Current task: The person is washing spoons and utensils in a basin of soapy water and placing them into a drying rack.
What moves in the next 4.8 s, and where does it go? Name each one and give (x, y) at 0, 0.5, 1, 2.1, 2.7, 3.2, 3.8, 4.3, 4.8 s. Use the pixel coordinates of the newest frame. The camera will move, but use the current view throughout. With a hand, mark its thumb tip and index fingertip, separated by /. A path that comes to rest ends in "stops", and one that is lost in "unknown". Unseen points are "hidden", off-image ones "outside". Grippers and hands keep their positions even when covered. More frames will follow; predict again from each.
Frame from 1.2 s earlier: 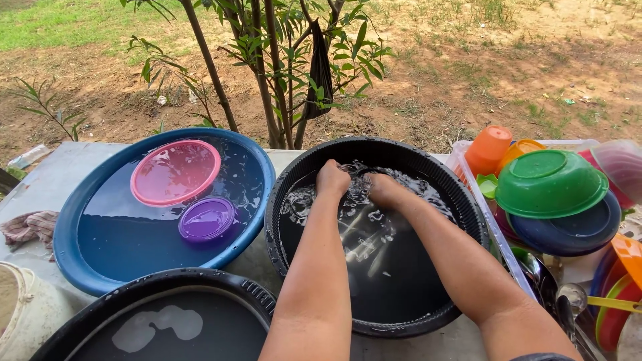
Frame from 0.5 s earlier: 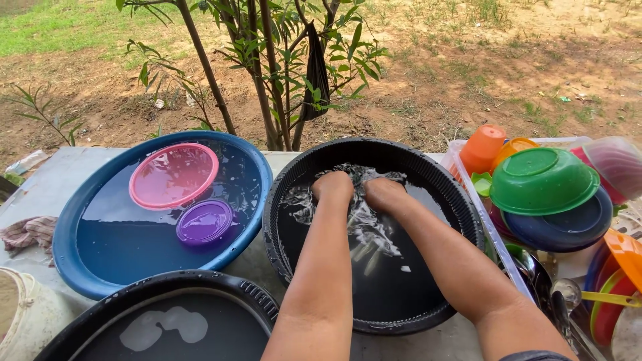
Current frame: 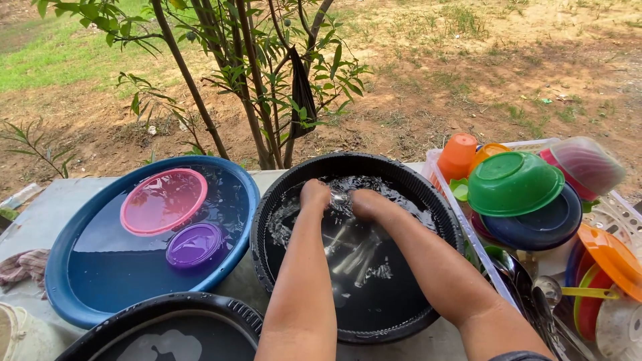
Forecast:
metal spoon: (339, 201) (335, 196) (336, 200) (334, 202) (335, 205) (335, 204) (364, 187) (396, 169) (510, 251)
left hand: (321, 185)/(322, 187) (319, 187)/(314, 183) (321, 187)/(319, 185) (318, 186)/(319, 188) (319, 188)/(323, 194) (320, 189)/(320, 191) (302, 171)/(314, 186) (324, 181)/(320, 189) (341, 188)/(325, 191)
right hand: (352, 209)/(356, 210) (346, 195)/(340, 199) (342, 202)/(343, 211) (347, 203)/(341, 209) (344, 205)/(342, 212) (343, 205)/(343, 216) (354, 212)/(357, 216) (421, 183)/(421, 190) (531, 269)/(537, 277)

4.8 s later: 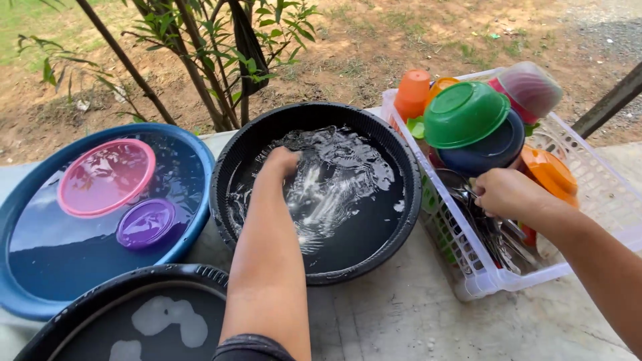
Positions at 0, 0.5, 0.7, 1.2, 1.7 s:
left hand: (303, 152)/(289, 157) (298, 150)/(294, 156) (295, 147)/(293, 153) (295, 146)/(291, 149) (300, 125)/(292, 136)
right hand: (480, 202)/(485, 208) (341, 189)/(343, 189) (310, 202)/(314, 197) (305, 194)/(307, 188) (317, 158)/(315, 160)

